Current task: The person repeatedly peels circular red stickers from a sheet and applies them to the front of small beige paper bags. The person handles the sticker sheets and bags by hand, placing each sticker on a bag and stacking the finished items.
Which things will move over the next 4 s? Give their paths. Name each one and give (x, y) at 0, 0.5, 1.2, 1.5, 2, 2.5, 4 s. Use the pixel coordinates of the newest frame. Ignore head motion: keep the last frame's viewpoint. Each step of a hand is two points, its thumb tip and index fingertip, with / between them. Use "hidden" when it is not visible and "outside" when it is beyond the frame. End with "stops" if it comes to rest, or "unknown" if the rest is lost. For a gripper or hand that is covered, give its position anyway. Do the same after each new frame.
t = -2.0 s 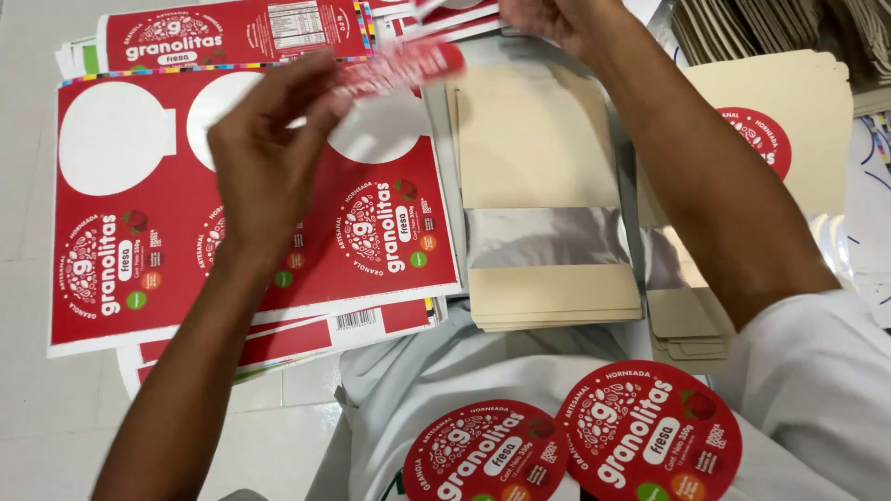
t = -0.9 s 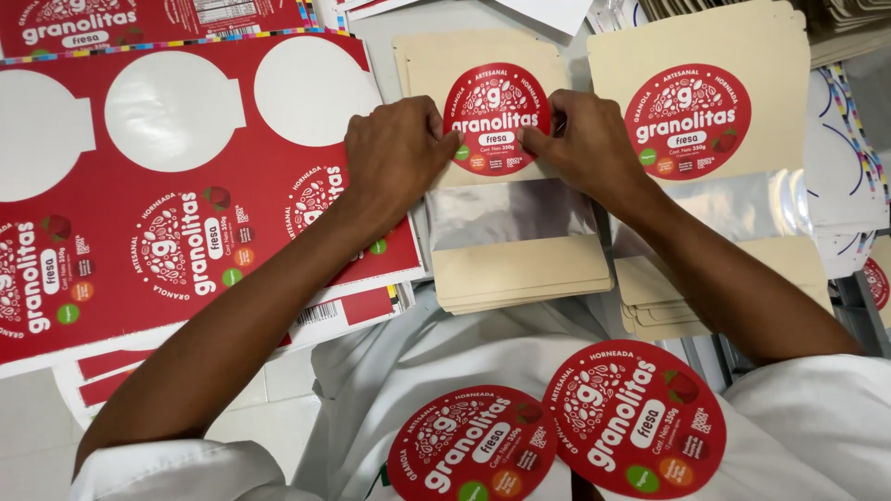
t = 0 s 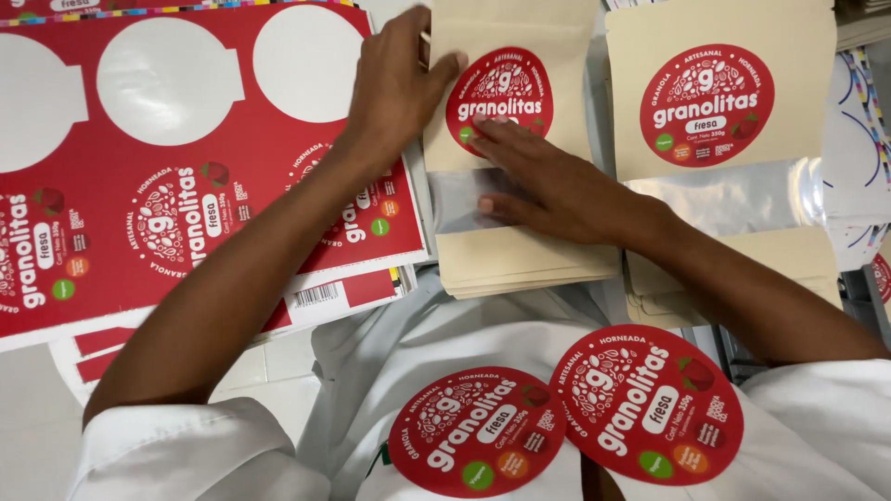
round red granolitas sticker: (498, 102) (392, 99) (200, 93) (200, 93) (200, 93) (200, 93) hidden
round red granolitas sticker: (476, 431) (473, 439) (524, 194) (515, 114) (498, 118) (501, 117) (230, 108)
round red granolitas sticker: (646, 404) (646, 404) (646, 404) (646, 404) (646, 404) (646, 404) (530, 82)
beige paper bag with window: (515, 139) (410, 140) (222, 143) stops
right hand: (483, 203)/(469, 135) (470, 387)/(487, 398) (559, 156)/(555, 164) (568, 85)/(577, 92) (535, 88)/(549, 90) (471, 192)/(458, 132) (565, 50)/(576, 66)

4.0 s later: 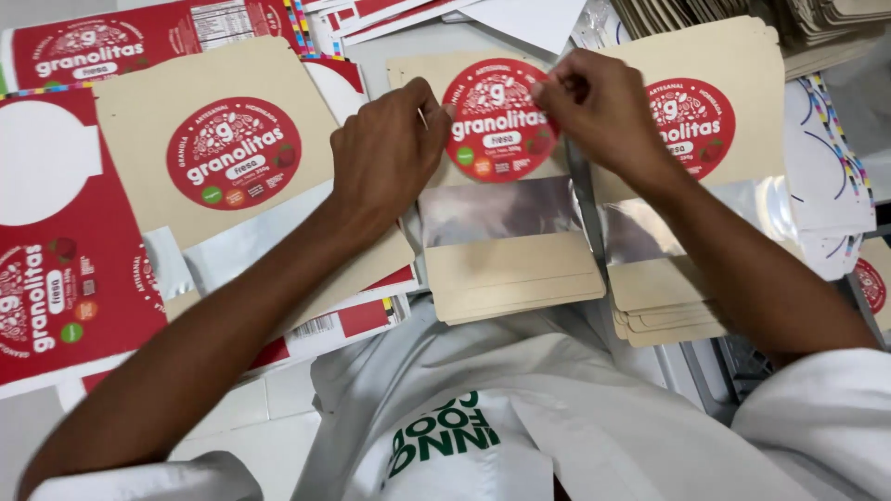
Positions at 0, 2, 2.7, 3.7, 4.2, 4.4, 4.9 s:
round red granolitas sticker: (234, 153) (215, 158) hidden hidden hidden hidden hidden
round red granolitas sticker: (500, 120) (332, 41) (467, 11) (673, 80) stops
round red granolitas sticker: (343, 232) (343, 232) (343, 232) (331, 201) (397, 144) (418, 156) (316, 87)
round red granolitas sticker: (196, 255) (196, 255) (196, 255) (204, 244) (234, 205) (285, 218) (339, 199)
round red granolitas sticker: (42, 298) (42, 298) (42, 298) (29, 286) (120, 259) (151, 253) (193, 250)
beige paper bag with window: (253, 192) (234, 206) hidden hidden hidden hidden hidden
beige paper bag with window: (498, 178) (380, 110) (506, 91) (687, 126) stops
red sticker sheet: (77, 237) (77, 237) (77, 237) (190, 193) (230, 177) (265, 173) (309, 147)
left hand: (443, 108)/(425, 128) outside (285, 102)/(240, 26) unknown
right hand: (537, 88)/(549, 101) (454, 86)/(450, 53) (582, 66)/(594, 25) (387, 197)/(396, 187) (447, 167)/(443, 169) (466, 153)/(450, 150) (520, 154)/(510, 149)

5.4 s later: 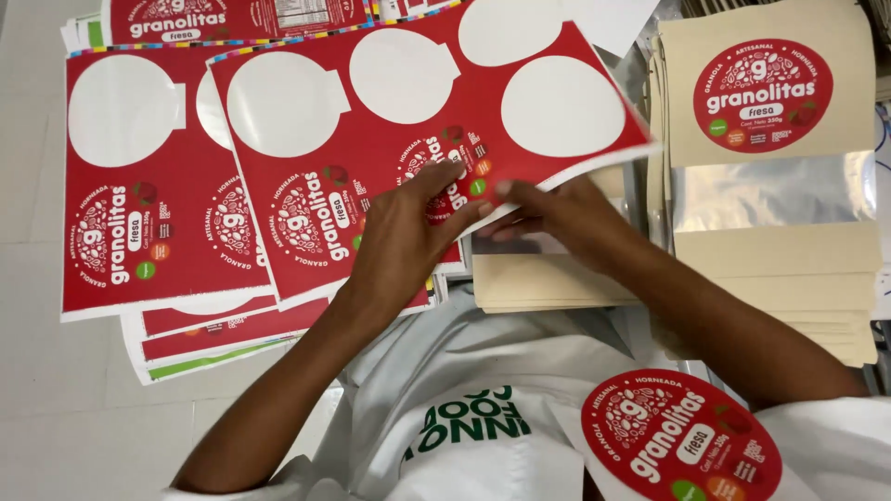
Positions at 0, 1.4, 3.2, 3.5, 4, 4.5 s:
round red granolitas sticker: (443, 174) (501, 442) (492, 449) stops
round red granolitas sticker: (323, 216) (400, 171) (311, 48) (486, 70) (556, 109) (542, 145)
red sticker sheet: (425, 139) (475, 88) hidden hidden hidden hidden
left hand: (488, 209)/(464, 168) (411, 384)/(467, 315) (240, 2)/(236, 93) (437, 125)/(428, 75) (519, 118)/(491, 133) (503, 145)/(483, 148)
right hand: (506, 187)/(499, 166) (587, 131)/(567, 127) outside/(530, 14) (532, 40)/(497, 73) (570, 135)/(569, 117) (558, 171)/(581, 141)

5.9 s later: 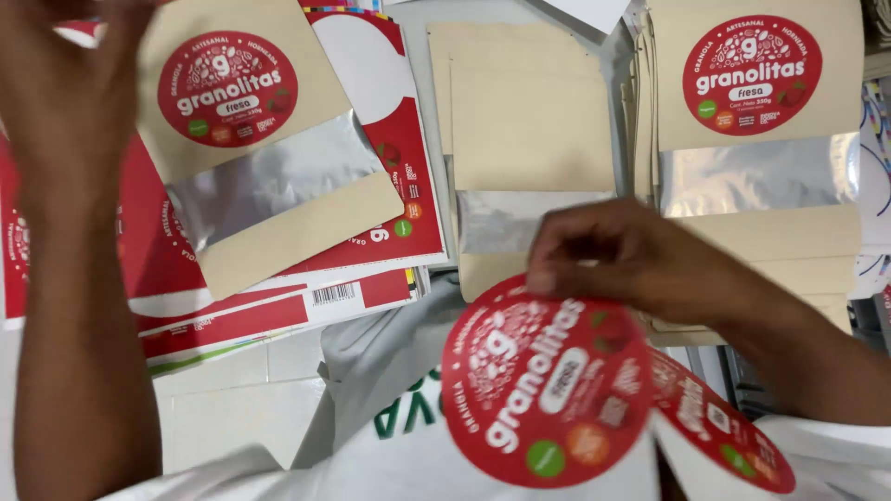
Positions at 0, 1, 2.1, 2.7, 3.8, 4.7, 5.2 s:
round red granolitas sticker: (717, 424) (717, 424) (717, 424) (691, 430) (525, 76) (505, 102) (501, 93)
round red granolitas sticker: (547, 380) (570, 91) (514, 138) (280, 42) (264, 116) stops
beige paper bag with window: (529, 156) (529, 156) (529, 156) (327, 128) (287, 164) stops
right hand: (532, 290)/(533, 298) (653, 58)/(646, 63) (519, 160)/(513, 108) (642, 324)/(642, 354) (563, 84)/(569, 54) (479, 138)/(467, 92) (473, 113)/(509, 53)

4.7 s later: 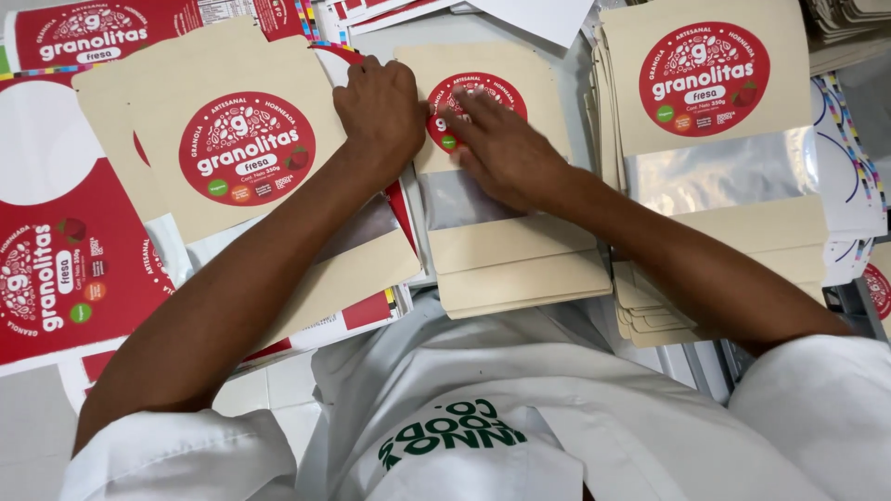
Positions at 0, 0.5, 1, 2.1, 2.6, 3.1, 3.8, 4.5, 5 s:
round red granolitas sticker: (476, 116) (475, 107) (277, 55) (721, 73) stops
round red granolitas sticker: hidden hidden hidden hidden (389, 70) (413, 129) (337, 89) (596, 398) (596, 398)
round red granolitas sticker: hidden hidden hidden hidden (250, 133) (279, 162) (290, 195) (377, 158) (156, 80)
round red granolitas sticker: (45, 276) (45, 276) (45, 276) hidden (80, 192) (104, 200) (114, 208) (245, 252) (263, 257)
beige paper bag with window: (271, 192) (271, 192) (236, 265) hidden hidden hidden hidden hidden hidden
beige paper bag with window: (494, 160) (494, 160) (309, 139) (660, 123) stops
red sticker sheet: (77, 216) (77, 216) (77, 216) hidden (255, 102) (251, 125) (264, 107) (348, 130) (337, 77)
left hand: (427, 102)/(395, 85) (413, 94)/(395, 72) (122, 32)/(136, 37) unknown
right hand: (456, 152)/(442, 109) (447, 129)/(480, 68) (389, 96)/(405, 68) (690, 99)/(706, 55) (437, 128)/(429, 115) (468, 173)/(454, 161) (456, 199)/(447, 186) (444, 179)/(429, 158) (470, 154)/(457, 149)

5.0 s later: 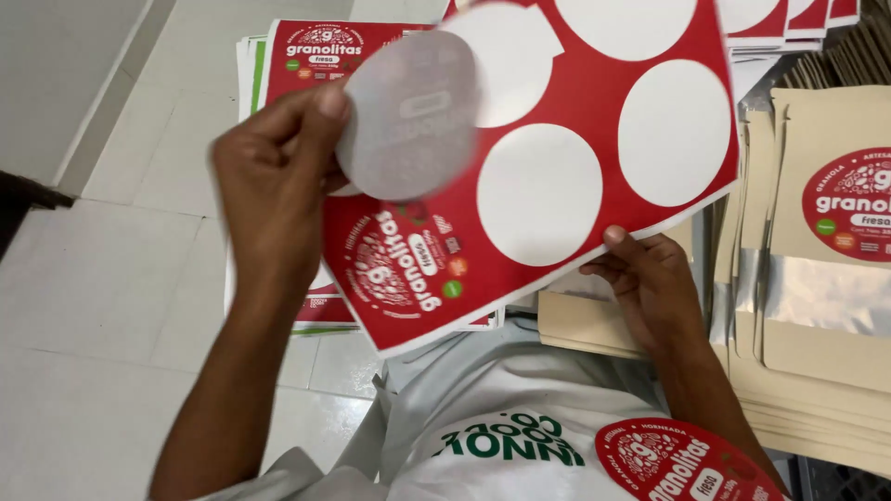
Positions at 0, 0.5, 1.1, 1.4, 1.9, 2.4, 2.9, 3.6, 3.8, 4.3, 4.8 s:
round red granolitas sticker: (408, 116) (537, 468) (537, 468) (537, 468) (537, 468) (537, 468) (537, 468) (537, 468) (537, 468) (537, 468) (527, 484)
round red granolitas sticker: (404, 260) (450, 244) (583, 156) (586, 94) (399, 3) (632, 147) (656, 185) (608, 210) (620, 207) (613, 156) (385, 135)
beige paper bag with window: (592, 299) (592, 299) (592, 299) (592, 299) (592, 299) (592, 299) (592, 299) (592, 299) (592, 299) (622, 210) (385, 174)
red sticker sheet: (529, 139) (520, 163) (779, 107) (805, 67) (612, 6) (637, 66) (637, 66) (637, 66) hidden hidden hidden
left hand: (379, 133)/(395, 129) (466, 295)/(448, 243) (539, 220)/(555, 185) (563, 154)/(575, 135) outside/(348, 14) (576, 208)/(582, 143) (614, 189)/(589, 193) (567, 181)/(560, 124) (567, 182)/(552, 136) (563, 154)/(555, 135) (429, 334)/(462, 336)
right hand: (613, 223)/(598, 216) (561, 238)/(550, 214) (590, 208)/(578, 219) (621, 153)/(619, 188) (633, 7)/(634, 22) (659, 156)/(642, 140) (685, 206)/(693, 180) (621, 224)/(635, 187) (572, 254)/(576, 201) (628, 258)/(655, 205) (542, 423)/(556, 436)

